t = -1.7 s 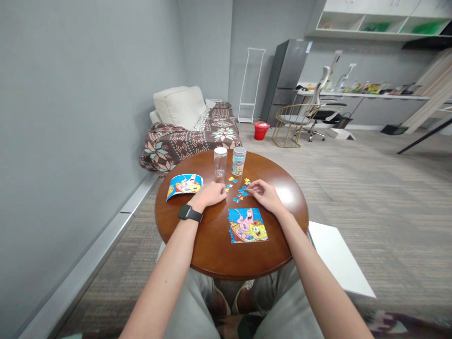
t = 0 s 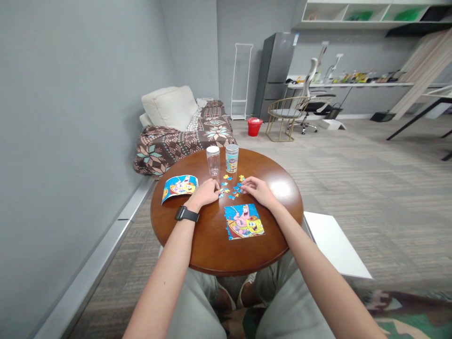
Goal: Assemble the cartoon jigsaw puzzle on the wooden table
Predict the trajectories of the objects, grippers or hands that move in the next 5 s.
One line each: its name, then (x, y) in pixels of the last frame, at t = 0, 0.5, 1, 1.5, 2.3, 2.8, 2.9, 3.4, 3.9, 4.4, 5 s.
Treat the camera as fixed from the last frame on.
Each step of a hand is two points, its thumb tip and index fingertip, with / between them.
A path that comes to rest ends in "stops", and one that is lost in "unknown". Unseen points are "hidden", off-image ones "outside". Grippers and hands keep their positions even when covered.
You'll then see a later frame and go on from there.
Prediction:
left hand: (218, 192)/(218, 192) (220, 191)/(219, 191) (221, 190)/(219, 189) (224, 185)/(224, 185) stops

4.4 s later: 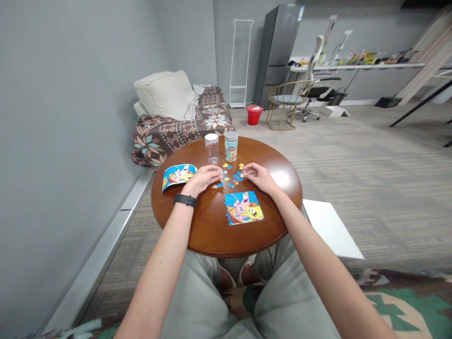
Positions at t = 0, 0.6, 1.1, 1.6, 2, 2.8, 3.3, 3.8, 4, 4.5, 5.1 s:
left hand: (223, 173)/(220, 171) (225, 174)/(221, 173) (225, 177)/(218, 171) (226, 173)/(222, 172) (224, 173)/(221, 172) (223, 172)/(220, 172) (224, 172)/(220, 174) (224, 171)/(220, 173) (223, 173)/(220, 173) (225, 185)/(224, 178) (229, 187)/(227, 177)

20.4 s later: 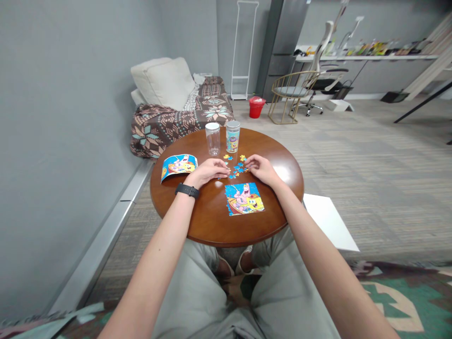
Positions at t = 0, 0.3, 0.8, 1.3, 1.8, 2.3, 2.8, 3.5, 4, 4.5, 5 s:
left hand: (231, 172)/(225, 168) (230, 168)/(226, 166) (229, 163)/(228, 167) (232, 167)/(227, 167) (232, 169)/(228, 168) (228, 170)/(227, 166) (230, 170)/(227, 165) (231, 168)/(228, 167) (230, 165)/(228, 167) (235, 175)/(235, 171) (234, 174)/(233, 172)

